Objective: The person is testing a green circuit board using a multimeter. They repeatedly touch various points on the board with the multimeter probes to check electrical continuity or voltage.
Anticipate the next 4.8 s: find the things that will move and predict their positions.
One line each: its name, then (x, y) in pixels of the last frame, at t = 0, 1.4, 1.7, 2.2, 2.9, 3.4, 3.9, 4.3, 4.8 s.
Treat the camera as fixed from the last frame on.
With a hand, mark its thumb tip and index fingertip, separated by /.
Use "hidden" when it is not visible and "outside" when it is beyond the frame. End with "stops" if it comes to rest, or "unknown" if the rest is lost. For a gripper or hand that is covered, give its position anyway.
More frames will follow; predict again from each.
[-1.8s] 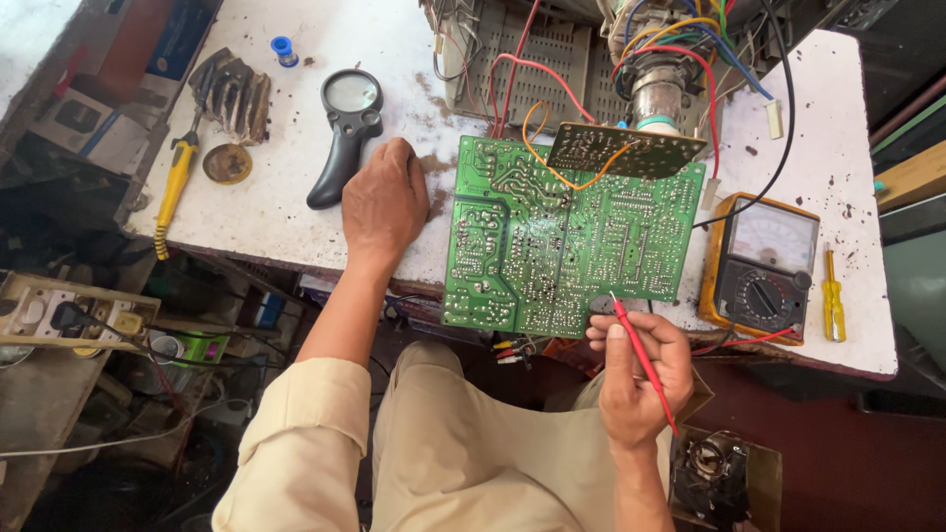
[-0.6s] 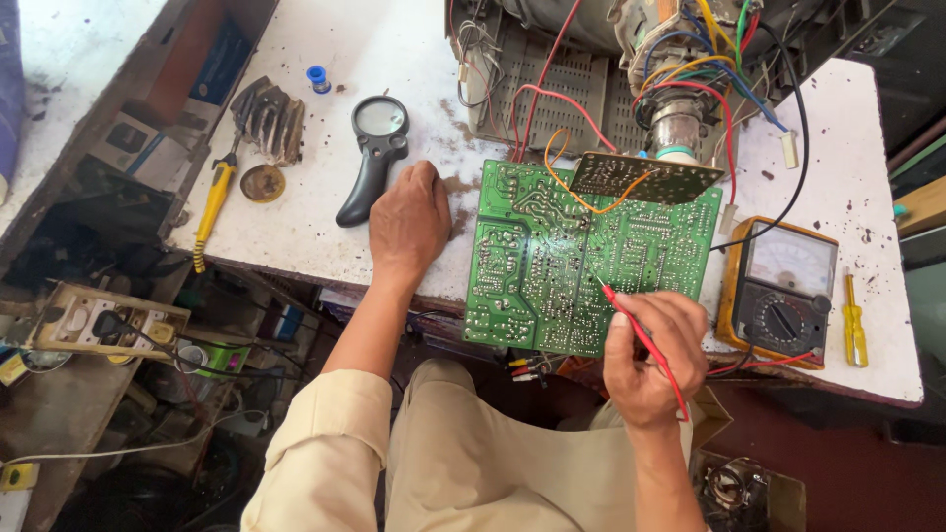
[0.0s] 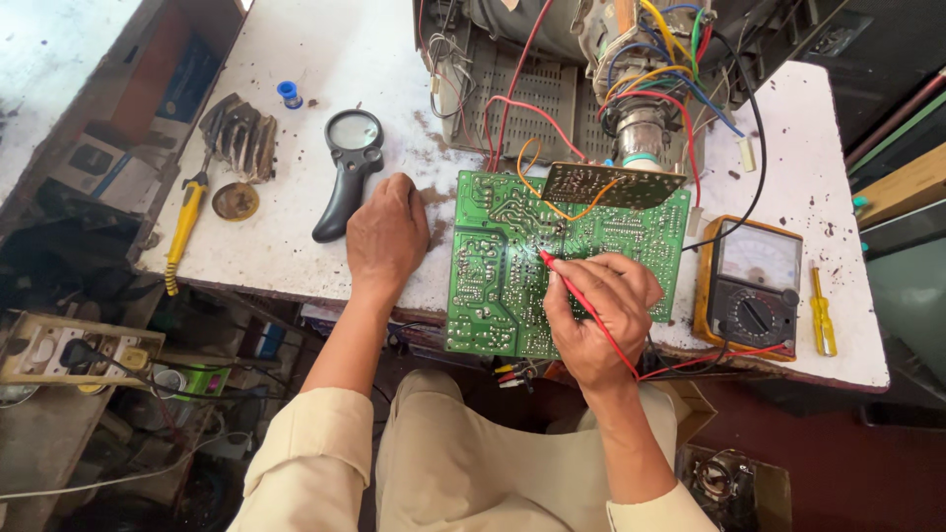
red multimeter probe: (572, 290) (572, 288) (573, 286) (573, 289) (572, 291) (585, 289) (578, 301) (618, 327) (612, 324)
right hand: (551, 278)/(557, 262) (551, 273)/(555, 259) (551, 272)/(554, 260) (552, 276)/(556, 263) (549, 276)/(553, 263) (565, 278)/(570, 264) (562, 290)/(571, 277) (604, 314)/(611, 300) (599, 312)/(605, 293)

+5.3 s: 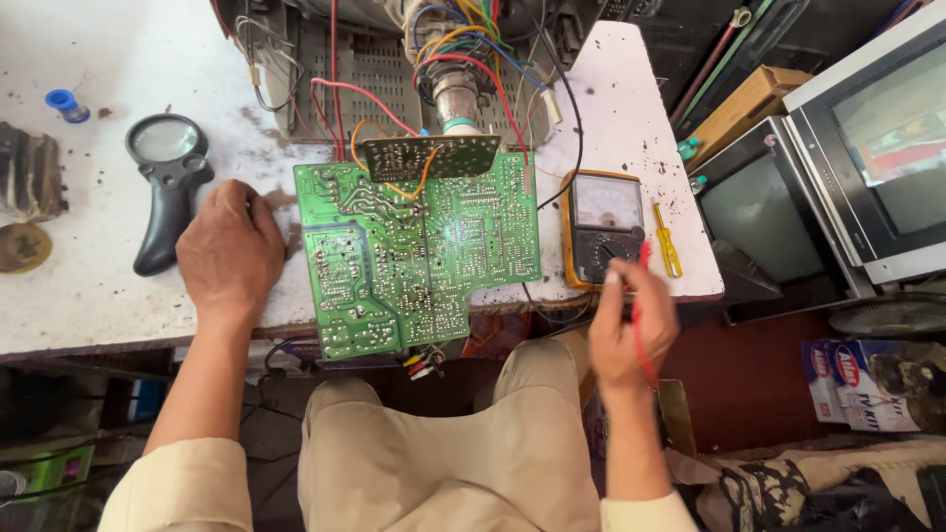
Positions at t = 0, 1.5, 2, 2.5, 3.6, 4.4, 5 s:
red multimeter probe: (639, 296) (452, 279) (432, 267) (440, 278) (441, 278) (432, 268) (426, 261)
right hand: (615, 277)/(616, 265) (438, 268)/(444, 257) (414, 253)/(429, 255) (424, 263)/(437, 268) (423, 262)/(435, 265) (417, 259)/(426, 259) (409, 251)/(419, 248)

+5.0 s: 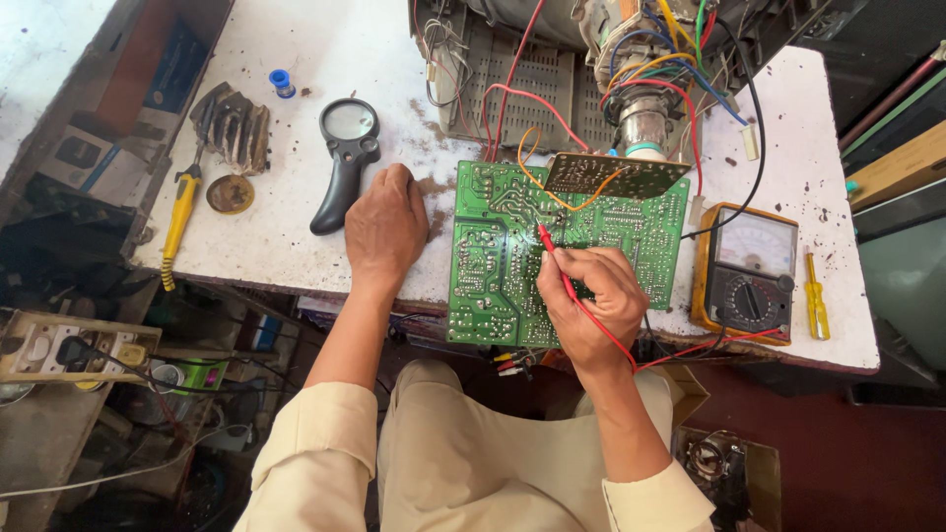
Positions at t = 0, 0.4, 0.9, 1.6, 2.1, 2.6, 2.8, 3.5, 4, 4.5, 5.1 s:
right hand: (546, 259)/(557, 258) (545, 258)/(557, 257) (554, 260)/(565, 263) (551, 272)/(564, 276) stops

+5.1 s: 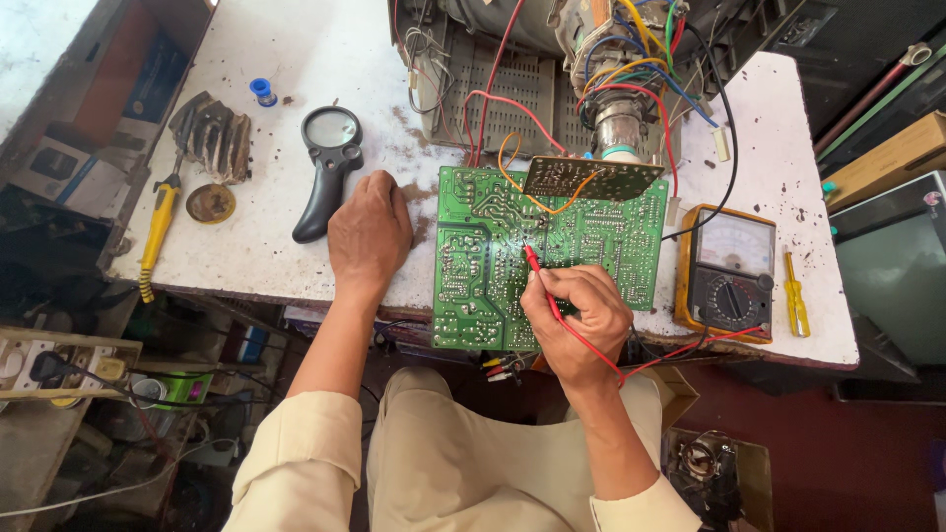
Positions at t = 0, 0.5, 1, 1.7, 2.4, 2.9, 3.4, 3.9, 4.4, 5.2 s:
red multimeter probe: (547, 291) (546, 291) (559, 294) (550, 293) (552, 294) (554, 294) (578, 292) (581, 283) (579, 280) (576, 261)
right hand: (533, 276)/(545, 282) (534, 276)/(545, 282) (545, 280)/(556, 283) (538, 280)/(550, 288) (539, 279)/(550, 285) (540, 280)/(552, 284) (562, 271)/(572, 279) (565, 263)/(576, 272) (564, 261)/(575, 269) (561, 243)/(572, 250)

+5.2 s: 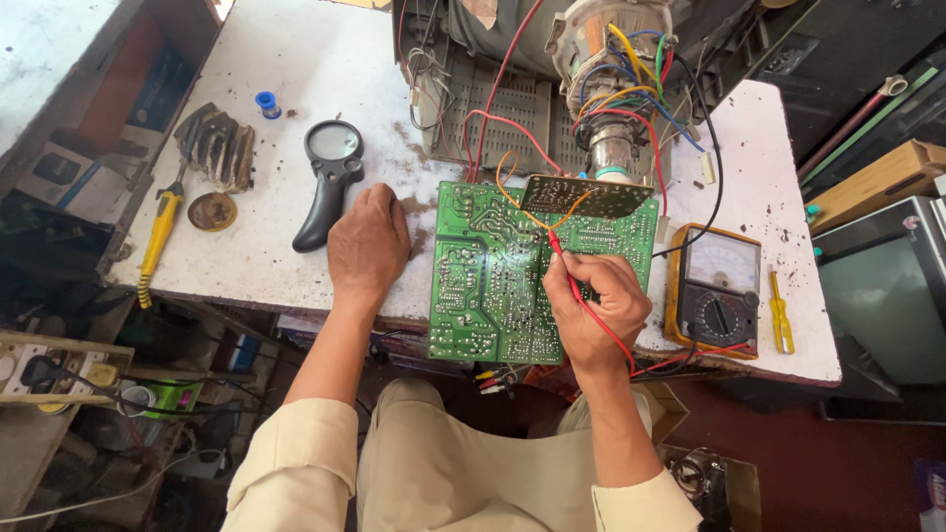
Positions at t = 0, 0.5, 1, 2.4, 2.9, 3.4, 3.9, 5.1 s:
red multimeter probe: (569, 275) (563, 269) (550, 261) (544, 254) (546, 253) (549, 268) (542, 265) (559, 350)
right hand: (555, 258)/(565, 265) (549, 253)/(559, 260) (533, 245)/(545, 249) (528, 235)/(539, 239) (531, 235)/(541, 238) (535, 251)/(544, 253) (529, 249)/(538, 252) (543, 332)/(554, 323)

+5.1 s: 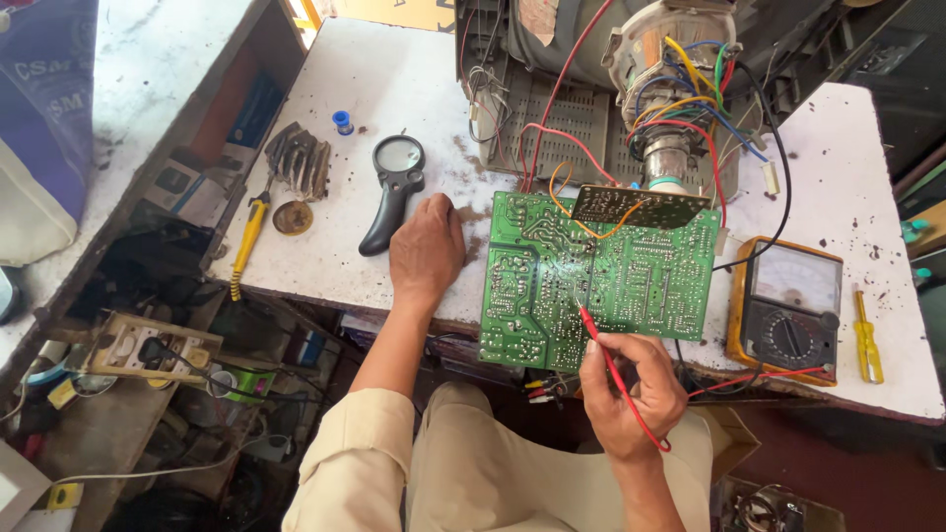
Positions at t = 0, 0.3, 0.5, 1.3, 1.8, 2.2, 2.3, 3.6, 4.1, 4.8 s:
red multimeter probe: (610, 362) (607, 377) (606, 378) (615, 378) (628, 387) (618, 385) (625, 390) (648, 409) (631, 395) (634, 425)
right hand: (594, 343)/(606, 335) (590, 355)/(601, 348) (592, 357)/(602, 351) (599, 357)/(609, 351) (616, 367)/(620, 350) (601, 368)/(612, 357) (608, 375)/(618, 364) (635, 392)/(639, 378) (619, 377)/(619, 360) (617, 410)/(622, 397)

